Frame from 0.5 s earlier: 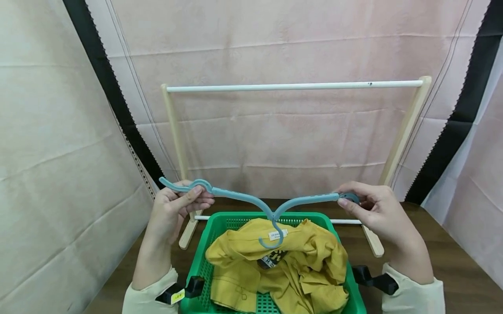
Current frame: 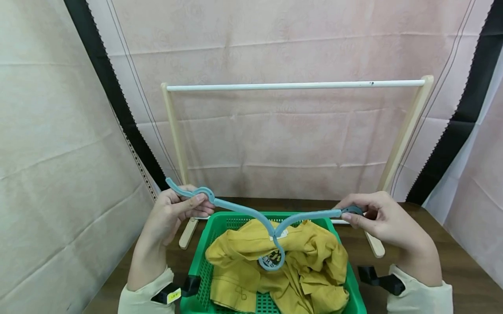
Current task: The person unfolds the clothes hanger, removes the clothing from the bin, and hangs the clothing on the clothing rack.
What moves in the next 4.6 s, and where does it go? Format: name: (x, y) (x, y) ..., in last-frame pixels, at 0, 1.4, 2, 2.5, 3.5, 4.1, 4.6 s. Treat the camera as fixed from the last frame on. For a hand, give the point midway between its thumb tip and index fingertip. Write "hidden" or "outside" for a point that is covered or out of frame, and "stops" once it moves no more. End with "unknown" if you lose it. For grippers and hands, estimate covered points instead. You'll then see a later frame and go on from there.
light blue folding clothes hanger: (274, 235) (266, 238) (263, 232) (270, 233) (279, 207) (288, 194) (293, 193)
left hand: (204, 198) (203, 194) (200, 189) (205, 189) (218, 187) (223, 199) (226, 199)
right hand: (339, 215) (334, 218) (318, 220) (307, 222) (320, 215) (324, 215) (317, 213)

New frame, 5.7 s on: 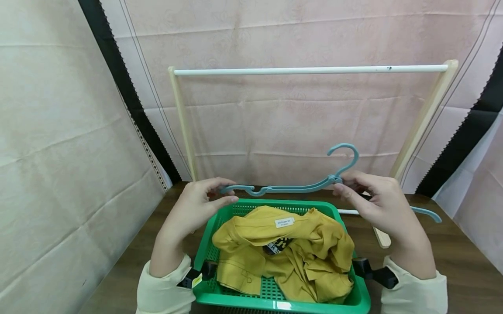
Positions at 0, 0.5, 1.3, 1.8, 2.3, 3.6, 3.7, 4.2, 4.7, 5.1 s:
light blue folding clothes hanger: (333, 179) (341, 181) (344, 182) (342, 187) (341, 191) (330, 193) stops
left hand: (236, 193) (234, 208) (238, 226) (234, 229) (230, 224) (241, 211) (240, 211) (245, 212) stops
right hand: (335, 189) (342, 191) (345, 192) (344, 198) (344, 201) (333, 204) stops

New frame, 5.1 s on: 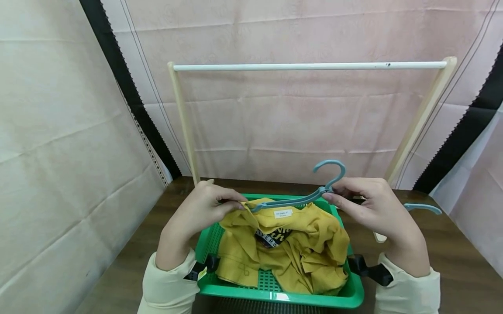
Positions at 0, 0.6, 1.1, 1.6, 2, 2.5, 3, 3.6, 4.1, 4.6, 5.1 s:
light blue folding clothes hanger: (325, 189) (320, 189) (317, 189) (311, 191) (310, 189) (320, 185) (317, 185) (314, 184) (312, 185) (310, 186) (312, 190)
left hand: (244, 205) (250, 206) (250, 201) (251, 199) (253, 199) (256, 202) (254, 198) (253, 196) (252, 196) (251, 196) (255, 197)
right hand: (327, 200) (322, 200) (317, 198) (310, 199) (310, 197) (317, 193) (315, 194) (312, 193) stops

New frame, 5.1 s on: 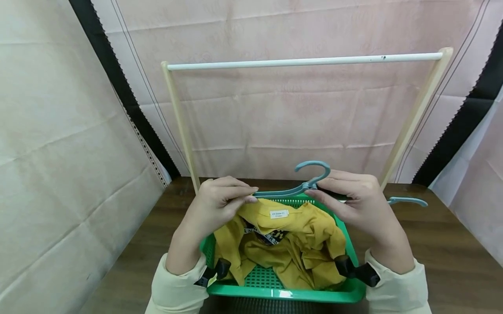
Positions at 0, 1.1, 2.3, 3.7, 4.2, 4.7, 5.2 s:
light blue folding clothes hanger: (309, 186) (310, 186) (305, 180) (318, 176) (299, 183) (294, 187) (289, 188)
left hand: (253, 195) (247, 183) (261, 189) (246, 190) (263, 195) (269, 197) (270, 196)
right hand: (308, 192) (309, 195) (303, 187) (315, 183) (298, 191) (292, 194) (287, 196)

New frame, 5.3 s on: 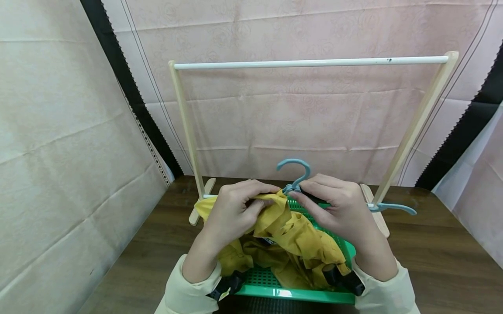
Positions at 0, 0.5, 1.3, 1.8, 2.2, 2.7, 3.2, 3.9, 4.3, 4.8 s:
light blue folding clothes hanger: (292, 188) (296, 186) (291, 183) (280, 173) (279, 170) (266, 162) (243, 157) (233, 155) (228, 157) (219, 166)
yellow printed shirt: (275, 238) (276, 238) (273, 236) (269, 237) (266, 236) (261, 236) (264, 234) (264, 232) (264, 229) (262, 226)
left hand: (275, 195) (276, 194) (271, 196) (264, 189) (262, 187) (252, 184) (237, 181) (230, 169) (225, 177) (212, 182)
right hand: (291, 196) (293, 194) (296, 188) (294, 200) (275, 220) (293, 247) (321, 225) (329, 210) (331, 202) (343, 197)

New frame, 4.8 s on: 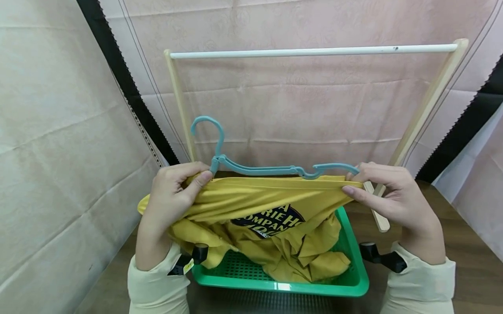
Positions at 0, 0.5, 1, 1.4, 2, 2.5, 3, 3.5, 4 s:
light blue folding clothes hanger: (219, 160) (222, 165) (219, 164) (214, 163) (222, 168) (233, 168) (247, 173) (253, 170) (247, 165)
yellow printed shirt: (263, 222) (259, 223) (257, 226) (258, 226) (260, 227) (262, 228) (266, 234) stops
left hand: (212, 177) (211, 179) (208, 179) (204, 178) (211, 182) (222, 183) (236, 188) (241, 186) (236, 181)
right hand: (347, 192) (352, 174) (360, 168) (346, 189) (344, 199) (341, 189) (330, 187) (323, 187) (336, 189)

